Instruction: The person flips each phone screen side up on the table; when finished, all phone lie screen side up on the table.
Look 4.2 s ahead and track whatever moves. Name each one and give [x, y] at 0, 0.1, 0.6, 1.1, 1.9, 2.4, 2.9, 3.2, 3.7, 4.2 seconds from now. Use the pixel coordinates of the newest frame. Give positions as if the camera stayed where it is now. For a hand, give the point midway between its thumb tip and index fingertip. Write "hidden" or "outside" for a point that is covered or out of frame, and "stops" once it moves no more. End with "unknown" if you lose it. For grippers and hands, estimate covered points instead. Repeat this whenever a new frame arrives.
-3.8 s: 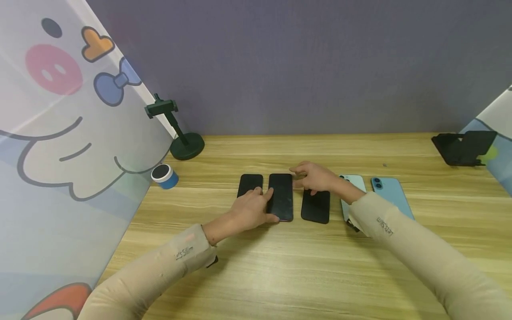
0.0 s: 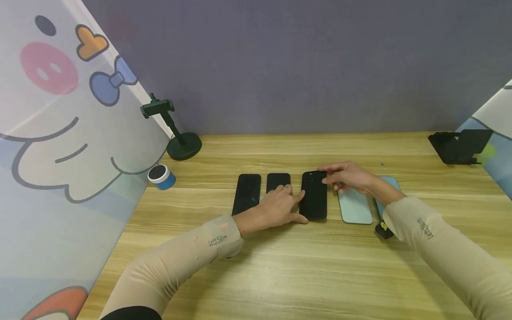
black smartphone: [314, 196] [314, 196] [315, 193] [315, 192] [316, 188] [316, 186] [315, 184] [316, 185] [312, 186] [310, 185]
left hand: [308, 209] [308, 209] [319, 210] [328, 208] [328, 205] [325, 201] [318, 197] [313, 192] [306, 191] [302, 187]
right hand: [322, 175] [322, 175] [322, 174] [323, 175] [323, 172] [323, 168] [318, 164] [319, 161] [326, 162] [329, 168]

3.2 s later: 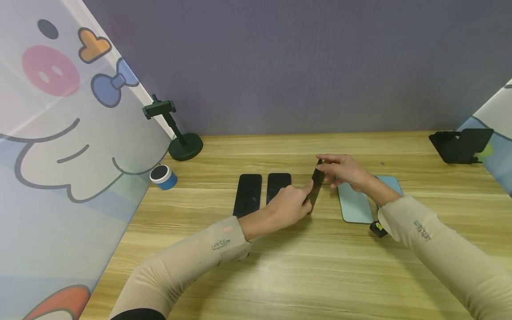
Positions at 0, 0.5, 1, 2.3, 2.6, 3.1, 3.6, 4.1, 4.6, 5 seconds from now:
black smartphone: [316, 185] [312, 186] [310, 184] [315, 184] [314, 188] [316, 194] stops
left hand: [314, 192] [306, 190] [303, 186] [308, 192] [308, 197] [309, 203] stops
right hand: [319, 161] [326, 162] [330, 168] [327, 167] [325, 171] [324, 179] stops

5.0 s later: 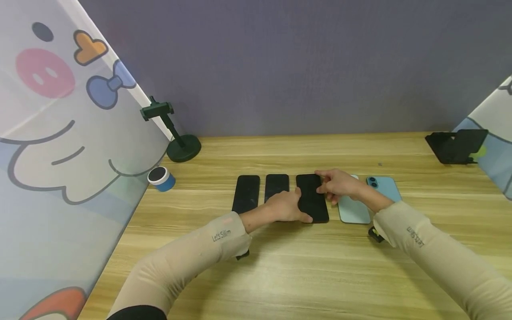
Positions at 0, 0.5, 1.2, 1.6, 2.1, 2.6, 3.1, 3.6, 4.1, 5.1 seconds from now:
black smartphone: [312, 198] [312, 198] [311, 198] [310, 198] [309, 197] [303, 183] stops
mint green smartphone: [353, 207] [353, 207] [353, 207] [353, 207] [353, 207] [353, 207] [353, 207] [353, 207] [350, 196] [348, 195]
left hand: [308, 206] [309, 210] [306, 209] [305, 209] [305, 208] [319, 201] [344, 208] [349, 211] stops
right hand: [318, 181] [318, 181] [317, 181] [316, 182] [315, 182] [331, 168] [360, 170] [357, 175] [356, 178] [352, 178]

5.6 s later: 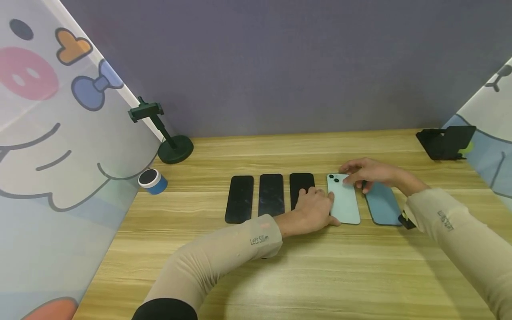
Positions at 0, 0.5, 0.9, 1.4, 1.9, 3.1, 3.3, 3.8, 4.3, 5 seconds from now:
mint green smartphone: [344, 198] [343, 198] [343, 198] [343, 199] [343, 199] [341, 195] [341, 194] [341, 192] stops
left hand: [341, 210] [341, 211] [341, 211] [341, 211] [341, 212] [350, 208] [354, 208] [360, 208] [362, 209] [356, 205]

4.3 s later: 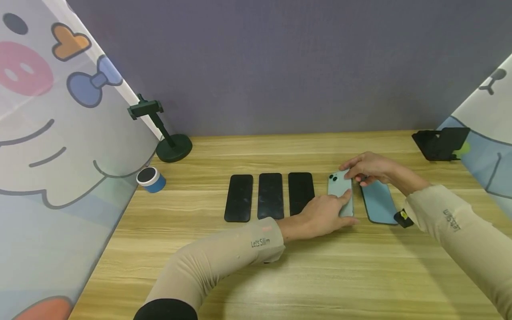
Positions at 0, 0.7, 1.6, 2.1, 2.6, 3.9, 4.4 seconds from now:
mint green smartphone: [341, 190] [339, 188] [339, 185] [336, 186] [334, 181] [339, 180] [339, 183]
left hand: [361, 208] [355, 204] [353, 202] [335, 190] [329, 183] [332, 186] [334, 191]
right hand: [346, 174] [345, 168] [347, 166] [347, 162] [352, 163] stops

